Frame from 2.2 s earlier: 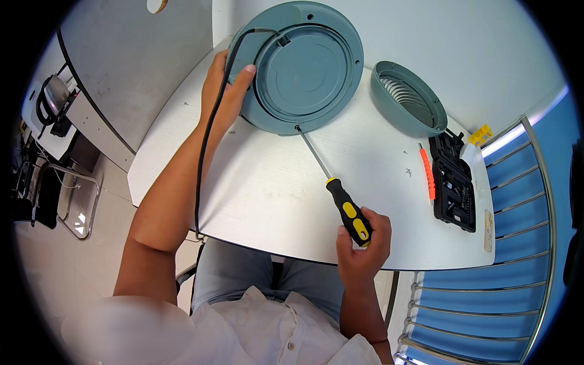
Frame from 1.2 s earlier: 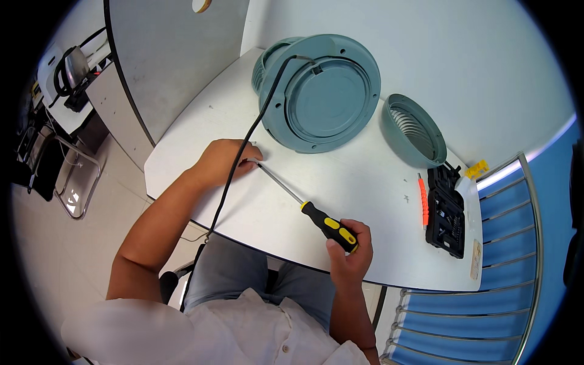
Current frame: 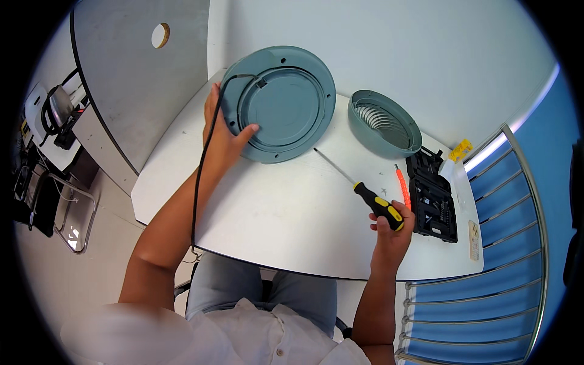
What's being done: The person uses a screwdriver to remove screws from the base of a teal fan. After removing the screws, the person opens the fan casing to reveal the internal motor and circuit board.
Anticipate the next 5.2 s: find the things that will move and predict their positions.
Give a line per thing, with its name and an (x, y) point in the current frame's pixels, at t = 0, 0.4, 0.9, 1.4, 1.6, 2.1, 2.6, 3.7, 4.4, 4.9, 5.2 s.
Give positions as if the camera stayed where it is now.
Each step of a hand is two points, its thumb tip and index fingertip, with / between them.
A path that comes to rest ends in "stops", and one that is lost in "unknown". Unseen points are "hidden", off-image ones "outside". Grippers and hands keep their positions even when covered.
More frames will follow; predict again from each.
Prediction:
black and yellow screwdriver: (370, 197) (369, 142) (326, 104) (317, 97) (313, 92) (302, 82) (301, 73) (303, 67) (314, 76) (314, 74) (300, 74)
left hand: (255, 126)/(221, 86) (234, 113)/(212, 89) (236, 115)/(212, 90) (235, 116)/(213, 92) stops
right hand: (381, 214)/(395, 201) (376, 175)/(406, 157) (334, 135)/(369, 111) (323, 126)/(353, 102) (320, 119)/(347, 94) (312, 109)/(323, 78) (311, 95)/(327, 70) (317, 92)/(328, 47) (324, 106)/(348, 65) (325, 95)/(345, 60) (321, 102)/(320, 53)

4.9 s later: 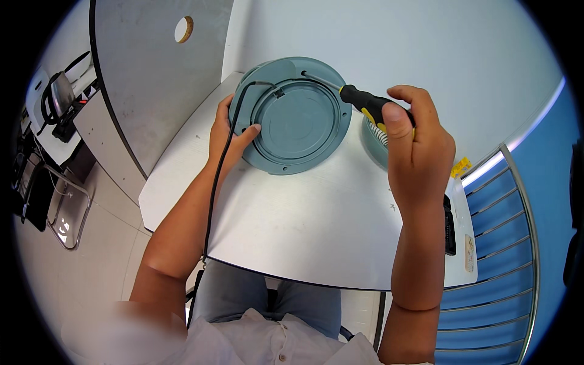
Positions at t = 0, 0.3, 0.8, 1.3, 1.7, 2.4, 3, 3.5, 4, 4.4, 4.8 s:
black and yellow screwdriver: (363, 100) (358, 102) (361, 100) (366, 106) (372, 97) (372, 96) (371, 96) (370, 90) stops
right hand: (373, 123)/(393, 92) (373, 131)/(384, 87) (379, 130)/(394, 82) (381, 119)/(411, 79) (389, 120)/(415, 87) (382, 108)/(415, 80) (381, 116)/(408, 93) (389, 106)/(412, 79) (386, 101)/(440, 71) (401, 97)/(425, 93) (394, 117)/(411, 75)

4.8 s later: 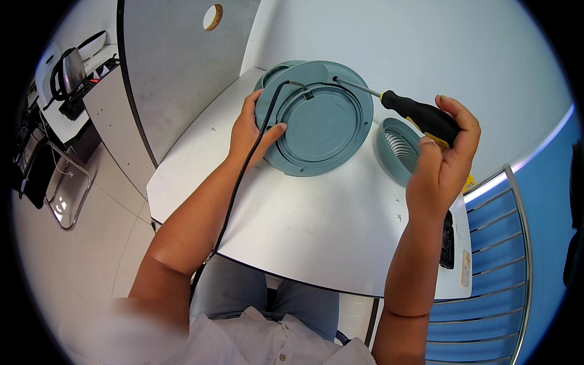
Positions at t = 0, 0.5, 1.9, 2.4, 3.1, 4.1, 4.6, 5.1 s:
black and yellow screwdriver: (405, 108) (401, 115) (326, 190) (422, 176) (415, 182) (405, 180) (411, 167) (414, 161)
small metal screw: hidden (336, 81) (251, 181) (237, 169) stops
left hand: (284, 125)/(262, 91) (285, 125)/(262, 91) (245, 181)/(246, 180) (227, 123)/(231, 110) (269, 108)/(251, 79) (262, 107)/(248, 78) (268, 111)/(252, 81) (277, 118)/(261, 83)
right hand: (425, 136)/(446, 99) (406, 133)/(431, 117) (340, 197)/(352, 185) (431, 194)/(435, 192) (415, 194)/(433, 195) (390, 192)/(420, 190) (397, 183)/(424, 173) (415, 177)/(437, 167)

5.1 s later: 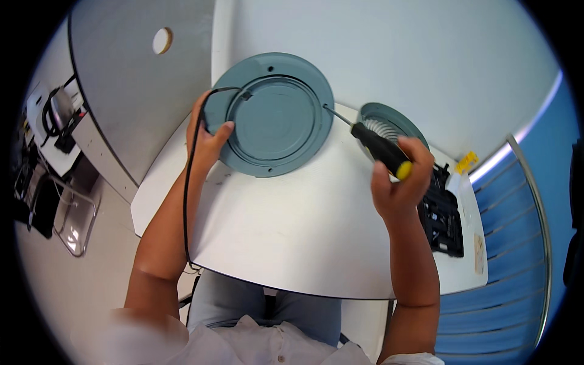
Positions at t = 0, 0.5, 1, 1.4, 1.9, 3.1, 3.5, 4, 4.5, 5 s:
black and yellow screwdriver: (370, 141) (376, 137) (369, 149) (371, 150) (383, 140) (381, 131) (373, 137) (368, 144) (370, 151) (375, 149)
left hand: (230, 124)/(212, 94) (223, 122)/(202, 94) (217, 117)/(197, 92) (212, 117)/(196, 93) (206, 114)/(190, 92) (229, 129)/(208, 99) (217, 125)/(202, 97) (219, 128)/(205, 95) stops
right hand: (376, 160)/(399, 142) (390, 157)/(408, 138) (363, 164)/(379, 157) (365, 166)/(380, 159) (372, 148)/(400, 149) (383, 141)/(399, 133) (375, 161)/(392, 136) (369, 167)/(385, 154) (366, 169)/(385, 155) (373, 170)/(396, 143)

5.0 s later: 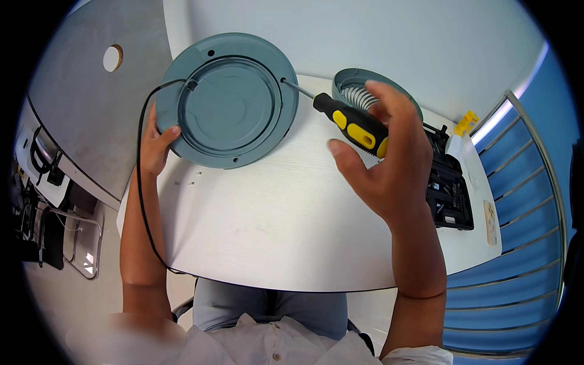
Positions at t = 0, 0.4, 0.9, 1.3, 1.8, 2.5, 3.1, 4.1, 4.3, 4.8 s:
black and yellow screwdriver: (339, 114) (337, 114) (340, 110) (346, 102) (350, 97) (356, 107) (349, 105) (347, 109) (348, 106) (348, 104)
right hand: (342, 140)/(363, 101) (339, 144)/(356, 107) (341, 140)/(353, 96) (357, 128)/(363, 85) (366, 117)/(371, 81) (362, 125)/(394, 91) (344, 130)/(382, 85) (355, 124)/(392, 84) (353, 129)/(381, 97) (359, 136)/(375, 96)

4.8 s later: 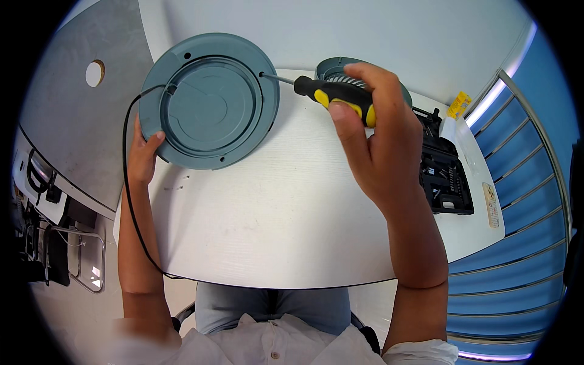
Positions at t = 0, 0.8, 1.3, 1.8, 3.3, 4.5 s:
black and yellow screwdriver: (320, 91) (317, 100) (327, 86) (327, 87) (328, 87) (255, 171)
small metal screw: hidden hidden hidden hidden (267, 76) (181, 186)
left hand: (163, 132)/(147, 108) (161, 131)/(146, 108) (161, 132)/(147, 108) (161, 132)/(147, 108) (163, 131)/(148, 107) (176, 190)/(178, 181)
right hand: (336, 124)/(348, 80) (341, 142)/(329, 113) (346, 109)/(353, 55) (342, 106)/(355, 59) (340, 107)/(354, 82) (276, 166)/(282, 153)

